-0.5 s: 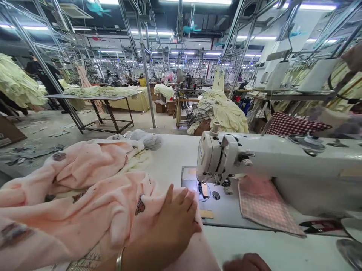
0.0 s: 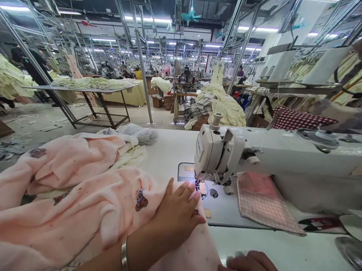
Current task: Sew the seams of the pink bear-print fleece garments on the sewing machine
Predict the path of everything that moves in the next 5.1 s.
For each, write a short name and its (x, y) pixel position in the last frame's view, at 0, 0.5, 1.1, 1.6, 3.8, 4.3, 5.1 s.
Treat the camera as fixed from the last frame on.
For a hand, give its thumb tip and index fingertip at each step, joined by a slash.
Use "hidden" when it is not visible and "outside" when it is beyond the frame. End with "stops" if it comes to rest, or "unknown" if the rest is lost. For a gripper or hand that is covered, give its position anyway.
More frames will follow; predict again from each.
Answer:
pink bear-print fleece garment: (105, 203) (115, 204) (119, 209) (115, 202) hidden outside (89, 222)
left hand: (206, 216)/(201, 196) (205, 230)/(205, 208) outside/(211, 235) (208, 250)/(207, 219) unknown

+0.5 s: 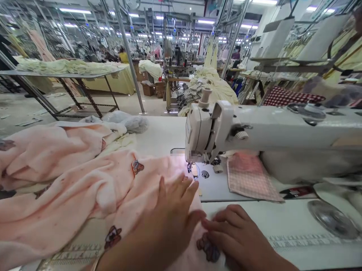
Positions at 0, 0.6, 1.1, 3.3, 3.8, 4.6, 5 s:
pink bear-print fleece garment: (102, 192) (107, 196) (104, 190) hidden outside (77, 212) (75, 217)
left hand: (196, 207)/(196, 188) (204, 243)/(202, 211) (199, 224)/(199, 198) unknown
right hand: (216, 238)/(206, 237) (228, 263)/(216, 266) (215, 235)/(207, 237) unknown

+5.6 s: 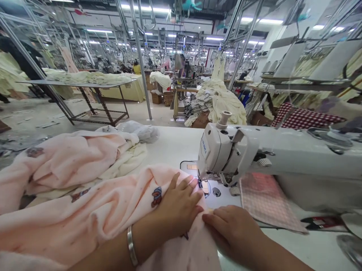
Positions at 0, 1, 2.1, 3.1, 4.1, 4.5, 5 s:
pink bear-print fleece garment: (113, 207) (119, 208) (122, 199) (115, 197) (118, 186) (117, 188) (116, 193)
left hand: (202, 207)/(202, 194) (202, 213)/(198, 215) (197, 189)/(196, 190) (184, 184)/(186, 176) (187, 201)/(194, 209) (198, 210)/(198, 215) (195, 196)/(196, 195)
right hand: (211, 221)/(206, 223) (216, 246)/(210, 247) (207, 220)/(200, 213) (214, 256)/(199, 231) (203, 221)/(194, 212) (206, 206)/(203, 207) (210, 216)/(203, 214)

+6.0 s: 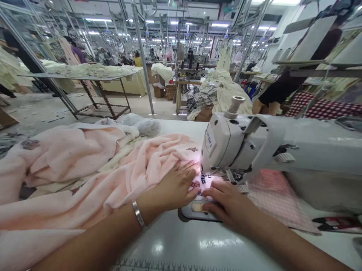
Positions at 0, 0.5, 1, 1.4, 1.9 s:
pink bear-print fleece garment: (113, 184) (115, 185) (118, 181) (120, 177) (113, 211)
left hand: (198, 189)/(198, 185) (200, 191)/(198, 189) (202, 197)/(200, 200) (202, 183)/(199, 186) (198, 224)/(186, 213)
right hand: (205, 205)/(202, 199) (206, 213)/(207, 208) (222, 180)/(218, 189) (219, 185)/(216, 182) (224, 189)/(218, 187)

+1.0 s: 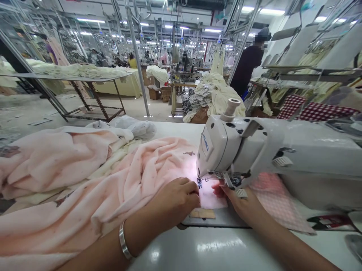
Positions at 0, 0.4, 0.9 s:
pink bear-print fleece garment: (110, 188) (113, 184) (104, 223)
left hand: (199, 201)/(198, 205) (200, 187)/(196, 190) (196, 231)/(184, 220)
right hand: (219, 183)/(216, 192) (216, 188)/(214, 185) (222, 192)/(216, 190)

